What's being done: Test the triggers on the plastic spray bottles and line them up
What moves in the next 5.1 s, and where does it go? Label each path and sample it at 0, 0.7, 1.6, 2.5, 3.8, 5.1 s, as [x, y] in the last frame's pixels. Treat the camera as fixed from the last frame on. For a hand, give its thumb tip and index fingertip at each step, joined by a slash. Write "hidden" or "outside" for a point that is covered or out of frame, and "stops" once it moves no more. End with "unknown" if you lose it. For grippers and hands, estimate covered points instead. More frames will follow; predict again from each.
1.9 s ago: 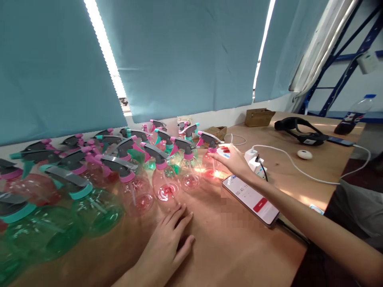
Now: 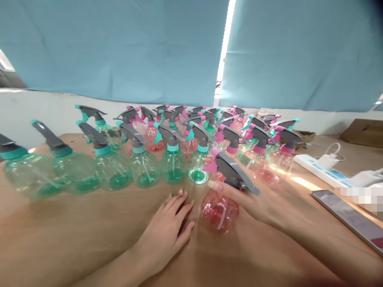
pink spray bottle with gray and pink trigger: [221, 199] [224, 196] [227, 198] [227, 198] [228, 197] [230, 198]
right hand: [212, 184]/[213, 170] [221, 185]/[235, 187] [213, 183]/[208, 178] [216, 185]/[203, 166] [217, 184]/[206, 178] [222, 187]/[239, 192]

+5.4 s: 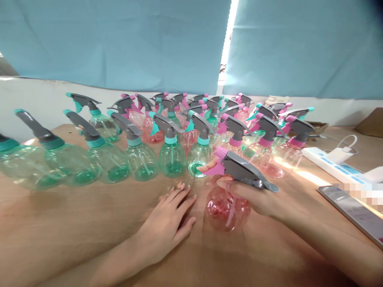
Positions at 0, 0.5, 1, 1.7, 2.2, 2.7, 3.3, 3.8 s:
right hand: [219, 182]/[225, 188] [218, 181]/[211, 178] [219, 181]/[207, 173] [219, 182]/[204, 171] [219, 182]/[214, 181] [226, 188]/[233, 190] [225, 186]/[238, 188] [221, 184]/[213, 184]

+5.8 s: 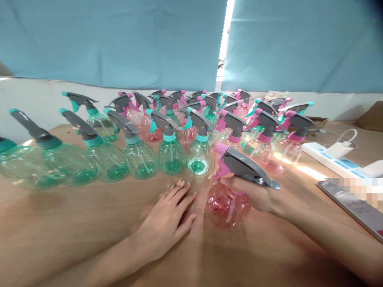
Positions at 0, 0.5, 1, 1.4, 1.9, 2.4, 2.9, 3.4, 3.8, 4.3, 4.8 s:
pink spray bottle with gray and pink trigger: hidden [228, 192] [229, 192] [229, 192] [228, 191] [229, 191] [229, 191] [228, 192] [229, 193] [260, 200] [367, 159]
left hand: [193, 214]/[195, 196] [193, 215]/[195, 196] [193, 215]/[195, 196] [193, 214]/[195, 195] [193, 214]/[195, 196] [193, 215]/[195, 195] [193, 215]/[195, 196] [193, 214]/[195, 195] [193, 213]/[195, 195] [208, 215]/[211, 199] [249, 212]/[250, 198]

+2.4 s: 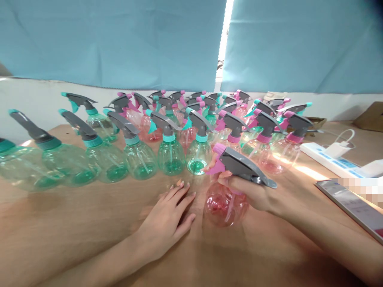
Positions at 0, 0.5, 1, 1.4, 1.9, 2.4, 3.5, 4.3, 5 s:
pink spray bottle with gray and pink trigger: [229, 191] [228, 191] [227, 193] [229, 194] [264, 203] [378, 159] hidden [314, 150] [314, 150]
left hand: [193, 215]/[195, 195] [192, 215]/[194, 196] [192, 214]/[194, 195] [193, 213]/[194, 195] [208, 215]/[210, 199] [248, 212]/[249, 198] [262, 199]/[267, 187] [253, 203]/[260, 191] [133, 249]/[145, 226]
right hand: [224, 180]/[238, 186] [219, 179]/[229, 182] [214, 171]/[209, 176] [222, 192]/[222, 181] [273, 199]/[263, 189] outside/[370, 147] unknown

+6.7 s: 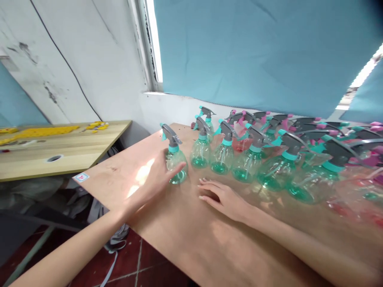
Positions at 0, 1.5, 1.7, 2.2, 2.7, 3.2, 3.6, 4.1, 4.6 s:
green spray bottle with gray and teal trigger: [175, 161] outside outside outside outside outside outside outside outside
left hand: [184, 162]/[175, 150] [322, 252]/[320, 214] [316, 251]/[311, 219] [319, 251]/[309, 218] unknown
right hand: [204, 199]/[198, 189] outside outside outside outside outside/[366, 196] outside/[375, 204] outside outside

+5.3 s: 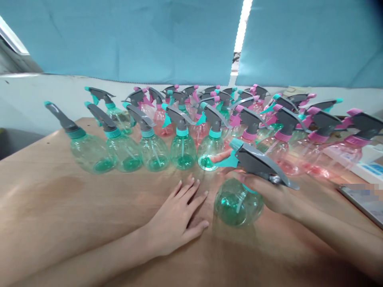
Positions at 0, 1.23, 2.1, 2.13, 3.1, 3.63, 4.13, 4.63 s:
right hand: [232, 173]/[220, 171] [230, 172]/[220, 165] [231, 176]/[220, 170] [231, 176]/[220, 170] [236, 179]/[230, 182] [237, 180]/[257, 181] [239, 180]/[257, 183] [233, 177]/[228, 183]

